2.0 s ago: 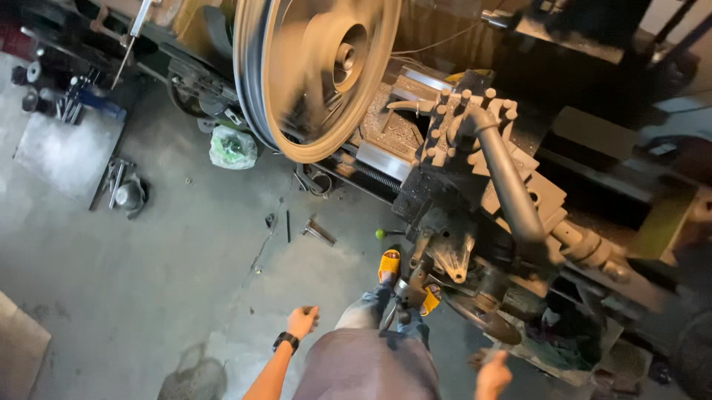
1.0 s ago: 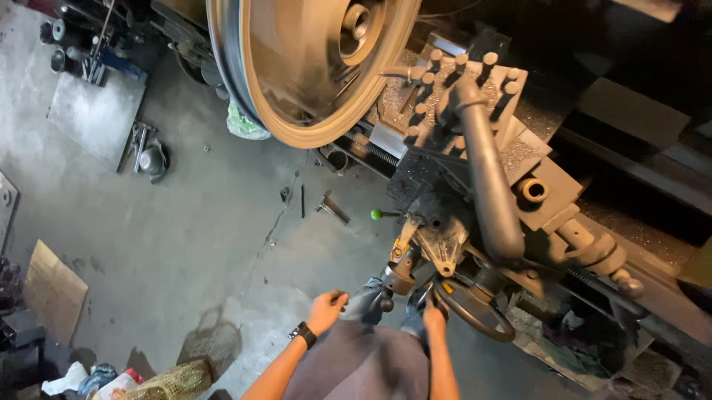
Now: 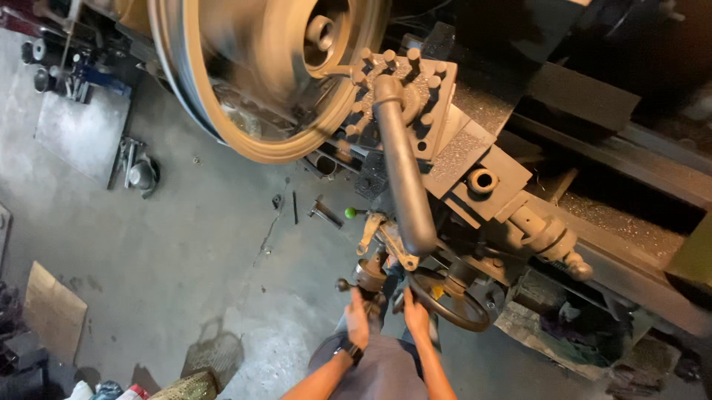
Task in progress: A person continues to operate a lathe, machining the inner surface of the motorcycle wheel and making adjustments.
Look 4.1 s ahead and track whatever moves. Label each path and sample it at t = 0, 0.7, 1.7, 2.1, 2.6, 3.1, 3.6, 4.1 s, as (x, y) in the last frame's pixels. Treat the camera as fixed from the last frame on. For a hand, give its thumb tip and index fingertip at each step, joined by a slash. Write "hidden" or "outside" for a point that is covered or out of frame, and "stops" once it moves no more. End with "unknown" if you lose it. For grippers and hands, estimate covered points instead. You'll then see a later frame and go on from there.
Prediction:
black lathe carriage handwheel: (448, 300) (446, 292) (446, 293) (447, 293) (451, 277) stops
metal cross-slide crank with dial: (365, 284) (363, 277) (359, 281) (362, 280) (363, 266) (365, 253) (366, 261) (357, 283)
lathe lever with steel handle: (489, 251) (489, 251) (489, 251) (489, 251) (474, 230) (485, 220) (568, 161) (536, 167)
left hand: (354, 292)/(373, 314) (383, 305)/(383, 312) (368, 294)/(376, 284) (368, 287)/(376, 278) (368, 266)/(375, 263) (369, 251)/(374, 254) (370, 261)/(378, 257) (361, 284)/(367, 283)
right hand: (408, 294)/(396, 319) (455, 328)/(454, 328) (404, 276)/(401, 294) (454, 270)/(450, 281) (467, 252)/(475, 238) (497, 241)/(500, 233) (588, 199)/(576, 181) (553, 201)/(541, 187)

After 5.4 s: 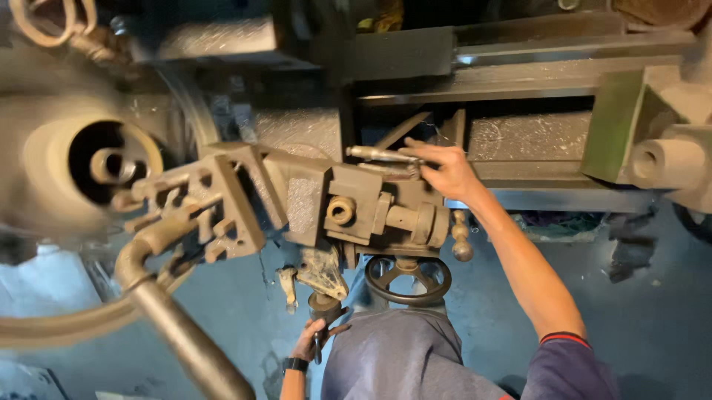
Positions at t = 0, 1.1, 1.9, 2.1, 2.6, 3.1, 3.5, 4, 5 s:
black lathe carriage handwheel: (407, 278) (407, 278) (412, 265) (410, 266) (411, 264) (409, 262) (405, 272) (403, 270) (405, 266)
metal cross-slide crank with dial: (323, 318) (314, 301) (322, 315) (323, 314) (323, 306) (323, 308) (329, 301) (322, 312) (321, 310)
lathe lever with steel handle: (387, 157) (388, 243) (399, 242) stops
left hand: (325, 321)/(335, 302) (314, 301)/(316, 305) (333, 333)/(324, 311) (335, 334)/(317, 306) (336, 332)/(315, 304) (334, 333)/(301, 310) (334, 314)/(341, 309) (324, 320)/(336, 314) (329, 321)/(329, 317)
right hand: (421, 169)/(404, 155) (411, 274)/(408, 273) (434, 246)/(429, 249) (434, 252)/(429, 253) (430, 258)/(425, 257) (432, 261)/(431, 261) (428, 272)/(441, 278) (416, 289)/(440, 280) (430, 278)/(442, 269)

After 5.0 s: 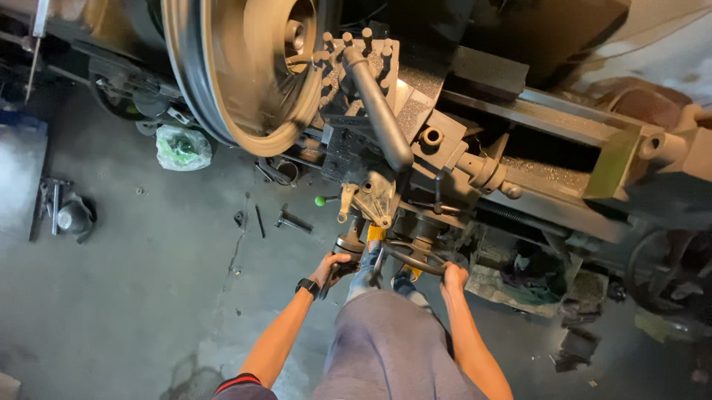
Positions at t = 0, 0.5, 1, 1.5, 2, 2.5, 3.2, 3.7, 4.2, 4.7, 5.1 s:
left hand: (355, 261)/(354, 260) (356, 264)/(335, 248) (387, 303)/(384, 300) (424, 263)/(420, 271) (414, 252)/(406, 253) (419, 257)/(408, 264) (420, 257)/(412, 260) (414, 256)/(400, 255) (424, 256)/(405, 265) (431, 261)/(413, 266) (427, 262)/(415, 267)
right hand: (445, 264)/(453, 264) (441, 262)/(447, 262) (445, 255)/(440, 261) (427, 269)/(431, 265) (430, 282)/(437, 271) (425, 273)/(435, 274) (416, 272)/(433, 271) (435, 276)/(440, 269) (431, 276)/(441, 274) (425, 274)/(436, 278) (423, 272)/(437, 273)

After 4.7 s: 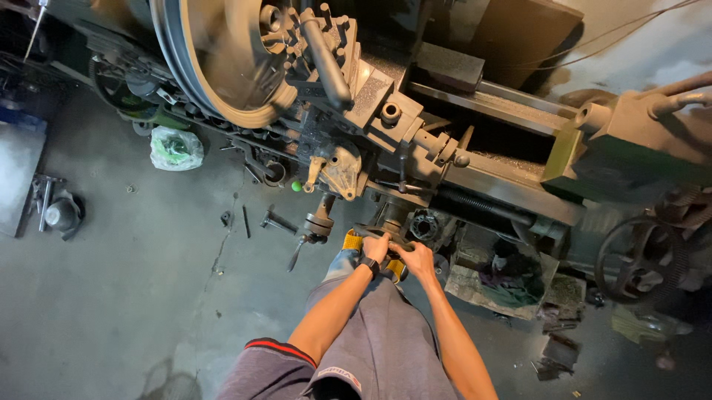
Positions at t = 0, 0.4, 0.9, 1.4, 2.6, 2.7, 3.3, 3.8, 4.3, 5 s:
left hand: (394, 236)/(380, 244) (390, 238)/(381, 245) (384, 233)/(374, 240) (378, 232)/(366, 236) (382, 232)/(375, 240) (382, 231)/(371, 237) (376, 226)/(365, 234) (395, 234)/(373, 246) (382, 233)/(374, 239) (372, 226)/(363, 232)

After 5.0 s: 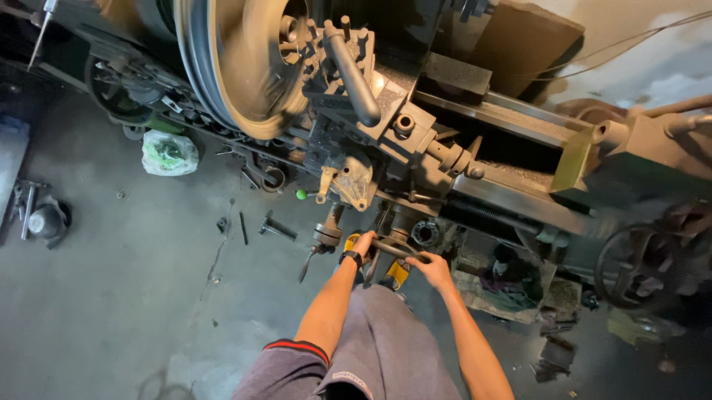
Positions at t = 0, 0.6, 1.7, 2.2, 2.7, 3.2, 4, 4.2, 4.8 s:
left hand: (381, 237)/(370, 242) (394, 244)/(359, 240) (374, 234)/(366, 245) (394, 244)/(387, 253) (389, 242)/(375, 247) (382, 237)/(362, 241) (394, 243)/(381, 248) stops
right hand: (403, 261)/(411, 259) (392, 258)/(403, 264) (404, 260)/(413, 264) (390, 256)/(404, 268) (404, 264)/(420, 252) (402, 261)/(418, 259) (392, 258)/(415, 263) (389, 258)/(414, 260) (404, 263)/(411, 261)

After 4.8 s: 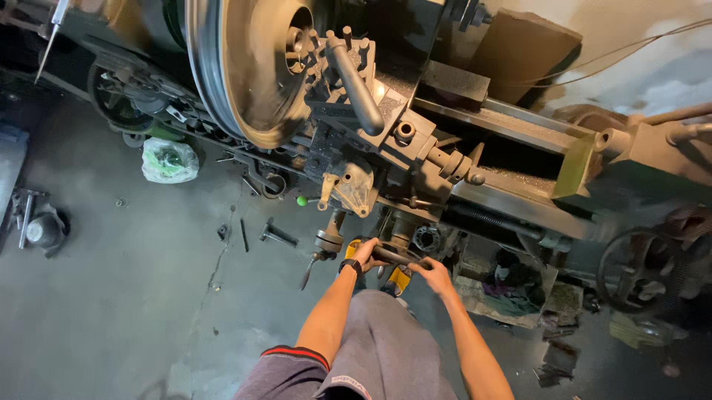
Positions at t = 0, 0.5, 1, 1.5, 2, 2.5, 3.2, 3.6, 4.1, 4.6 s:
right hand: (407, 268)/(414, 267) (400, 266)/(414, 275) (393, 263)/(409, 274) (385, 262)/(407, 264) (396, 265)/(409, 266) (394, 265)/(410, 276) (389, 265)/(406, 271) (384, 263)/(407, 262) (381, 261)/(405, 262) (378, 260)/(404, 264)

